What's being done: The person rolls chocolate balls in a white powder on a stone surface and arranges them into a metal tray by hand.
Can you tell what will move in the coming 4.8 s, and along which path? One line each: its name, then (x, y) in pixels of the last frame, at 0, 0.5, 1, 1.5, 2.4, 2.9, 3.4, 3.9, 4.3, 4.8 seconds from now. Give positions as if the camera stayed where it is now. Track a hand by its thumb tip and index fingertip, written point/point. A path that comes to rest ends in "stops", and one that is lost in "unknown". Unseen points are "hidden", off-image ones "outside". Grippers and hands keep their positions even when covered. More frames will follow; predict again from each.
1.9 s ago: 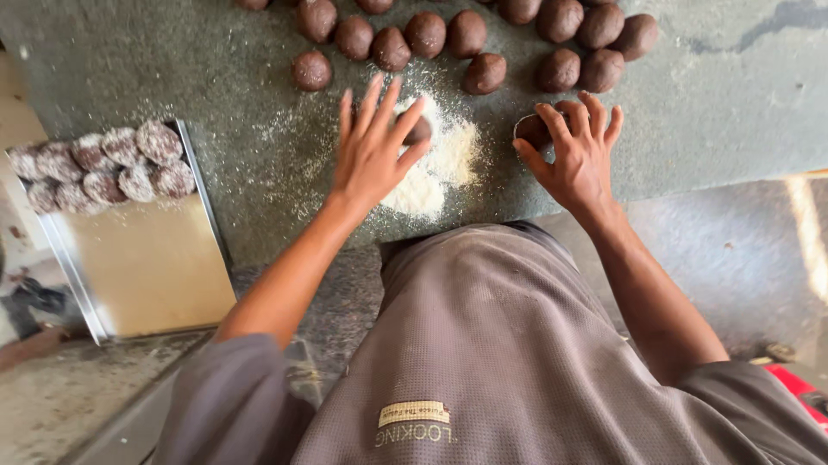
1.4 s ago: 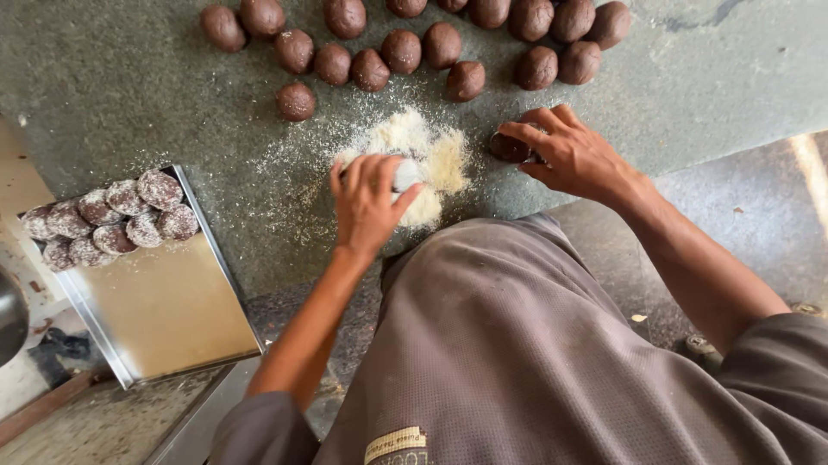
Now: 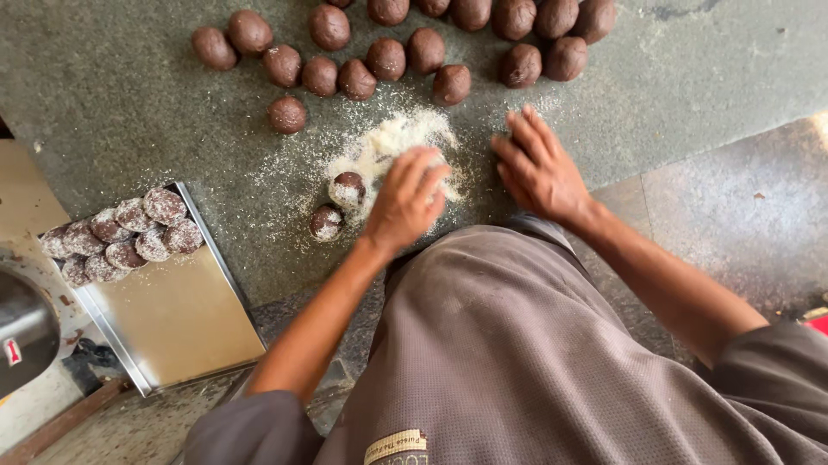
powder-coated chocolate ball: hidden (390, 150) (219, 228) (221, 231) (224, 236) (186, 265) stops
powder-coated chocolate ball: hidden (499, 142) hidden hidden (458, 151) (383, 186) stops
left hand: (442, 185)/(445, 168) (387, 117)/(399, 120) (221, 187)/(240, 195) (276, 198)/(268, 197) (212, 191)/(211, 191) (170, 240)/(164, 230) (165, 320)/(133, 313) (171, 367)/(126, 373) (173, 348)/(133, 359) (262, 287)/(266, 288)
right hand: (501, 167)/(495, 138) (493, 146)/(497, 118) (387, 130)/(375, 93) (386, 152)/(376, 132) (474, 136)/(469, 120) (403, 194)/(396, 160) (383, 187)/(382, 156) (391, 190)/(397, 160) (390, 192)/(402, 160) (393, 185)/(403, 155)

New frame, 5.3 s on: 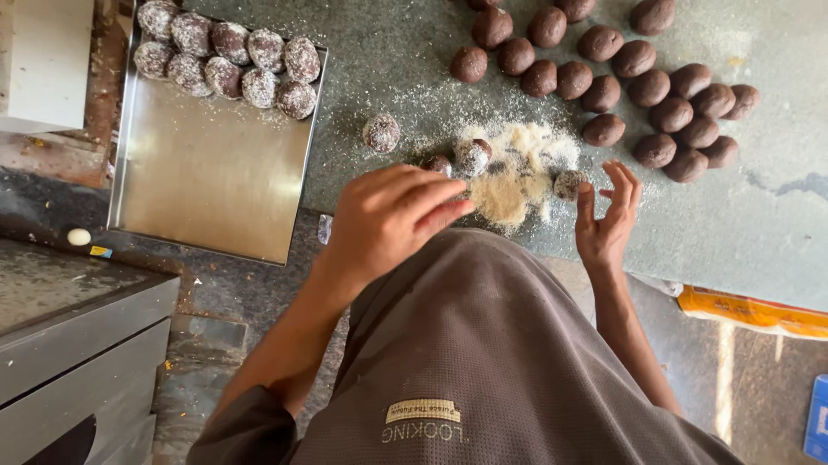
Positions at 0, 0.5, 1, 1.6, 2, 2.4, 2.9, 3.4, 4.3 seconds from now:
left hand: (470, 209)/(461, 186) (494, 240)/(478, 218) (520, 284)/(490, 255) (531, 285)/(510, 251) (507, 271)/(502, 244) (511, 271)/(504, 241) (512, 269)/(506, 239) (477, 230)/(461, 228) (440, 175)/(429, 153)
right hand: (582, 182)/(605, 163) (581, 189)/(599, 171) (579, 184)/(601, 165) (542, 272)/(530, 265) (517, 274)/(517, 262) (523, 267)/(519, 261) (520, 267)/(518, 262) (557, 223)/(549, 233) (572, 178)/(578, 161)

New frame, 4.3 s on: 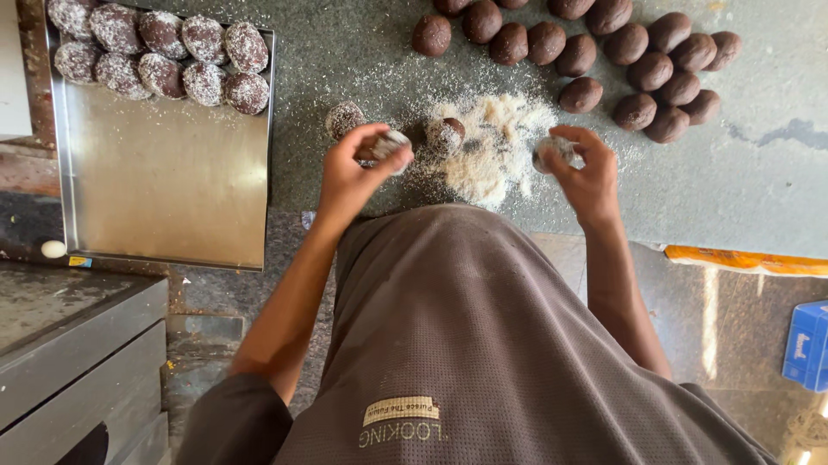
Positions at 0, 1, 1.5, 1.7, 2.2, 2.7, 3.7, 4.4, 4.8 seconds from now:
powder-coated chocolate ball: (392, 150) (376, 158) (305, 156) (197, 181) (169, 168) (100, 151) (194, 103) stops
powder-coated chocolate ball: (445, 136) (493, 123) (457, 137) (407, 123) (192, 171) (205, 151) (231, 114) stops
powder-coated chocolate ball: (344, 121) (344, 121) (344, 121) (344, 121) (344, 121) (368, 119) (420, 115) (145, 138) (155, 102)
powder-coated chocolate ball: (554, 154) hidden hidden (466, 143) (368, 134) (274, 126) stops
chocolate ball: (431, 35) (431, 35) (431, 35) (431, 35) (431, 35) (431, 35) (431, 35) (472, 71) (511, 166)
left hand: (405, 158)/(392, 134) (388, 127)/(394, 143) (324, 129)/(329, 127) (195, 151)/(196, 148) (190, 151)/(189, 142) (105, 173)/(141, 140) (357, 83)/(410, 98) (79, 113)/(119, 115) (131, 94)/(122, 90)
right hand: (544, 150)/(550, 131) (506, 145)/(529, 94) (466, 144)/(463, 110) (426, 126)/(423, 95) (247, 181)/(217, 155) (117, 165)/(86, 143) (451, 111)/(457, 55) (465, 92)/(466, 56) (488, 176)/(493, 148)

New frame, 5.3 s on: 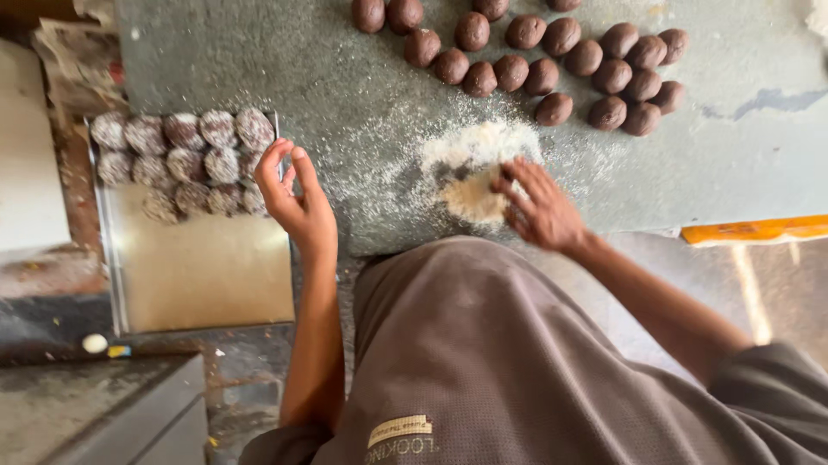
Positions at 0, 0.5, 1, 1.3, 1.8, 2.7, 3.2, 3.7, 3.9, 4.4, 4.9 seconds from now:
chocolate ball: (507, 182) (489, 189) (468, 197) (477, 168) (478, 147) (41, 283) (53, 254) (135, 218) stops
chocolate ball: (542, 76) (542, 76) (542, 76) (542, 76) (542, 76) (542, 76) (542, 76) (542, 76) (542, 76) (548, 96) hidden
chocolate ball: (554, 108) (554, 108) (554, 108) (554, 108) (554, 108) (554, 108) (554, 108) (554, 108) (554, 108) (541, 162) (530, 211)
left hand: (299, 158)/(288, 149) (293, 169)/(287, 165) (337, 193)/(338, 188) (363, 171)/(361, 167) (372, 178)/(369, 173) (72, 236)/(105, 232) (72, 229)/(103, 215) (316, 118)/(353, 112) (390, 74)/(423, 81) (411, 130)/(392, 107) (341, 168)/(317, 155)
right hand: (503, 212)/(495, 180) (379, 176)/(367, 141) (476, 227)/(472, 191) (475, 187)/(462, 166) (480, 169)/(500, 130) (423, 135)/(424, 101) (490, 131)/(500, 110) (474, 107)/(458, 105) (458, 142)/(460, 103) (552, 117)/(551, 76) (494, 261)/(474, 236)

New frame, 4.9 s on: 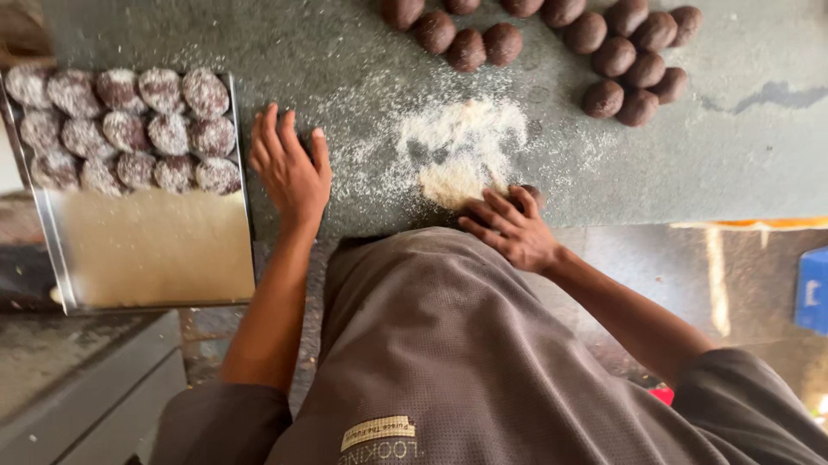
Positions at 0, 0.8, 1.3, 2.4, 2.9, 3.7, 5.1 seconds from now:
chocolate ball: hidden hidden (476, 122) hidden hidden (331, 175) hidden
chocolate ball: (527, 199) (480, 166) hidden hidden hidden (470, 150) (229, 193)
left hand: (318, 132)/(290, 114) (308, 143)/(282, 129) (308, 143)/(281, 130) (455, 170)/(454, 161) (395, 79)/(374, 41) (298, 159)/(327, 159) (173, 199)/(184, 184)
right hand: (481, 250)/(463, 221) (434, 227)/(408, 205) (480, 187)/(472, 149) (495, 159)/(498, 133) (417, 84)/(420, 39) (463, 174)/(455, 138) (365, 77)/(353, 43)

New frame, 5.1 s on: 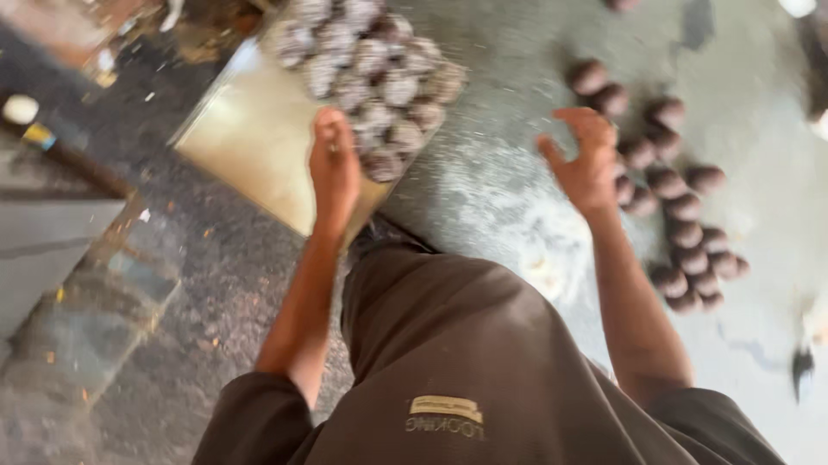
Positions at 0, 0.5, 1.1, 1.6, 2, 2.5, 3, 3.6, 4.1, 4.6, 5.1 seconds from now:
chocolate ball: hidden hidden hidden (613, 158) (495, 166) (580, 217) hidden hidden hidden hidden hidden
chocolate ball: (588, 162) (588, 162) (606, 178) (553, 167) (458, 195) (579, 224) (526, 191) (531, 175) (508, 191) hidden hidden
chocolate ball: (639, 200) (639, 200) (639, 200) (639, 200) (639, 200) (639, 200) (639, 200) (653, 196) (650, 197) (618, 203) (581, 223)
chocolate ball: (665, 182) (665, 182) (665, 182) (665, 182) (665, 182) (665, 182) (665, 182) (700, 183) hidden hidden hidden
left hand: (340, 119)/(339, 114) (637, 179)/(649, 140) (612, 206)/(632, 167) (614, 155)/(578, 147) (487, 136)/(490, 173) (598, 284)/(605, 239) (527, 238)/(535, 189) (542, 195)/(535, 161) (519, 214)/(509, 177) (538, 188)/(523, 155) (539, 224)/(538, 179)
right hand: (542, 140)/(557, 115) (647, 217)/(699, 208) (655, 244)/(696, 235) (577, 264)/(609, 235) (537, 213)/(536, 180) (676, 268)/(704, 256) (655, 297)/(685, 291) (596, 193)/(614, 179) (594, 219)/(612, 180) (576, 202)/(593, 177) (543, 211)/(554, 188)

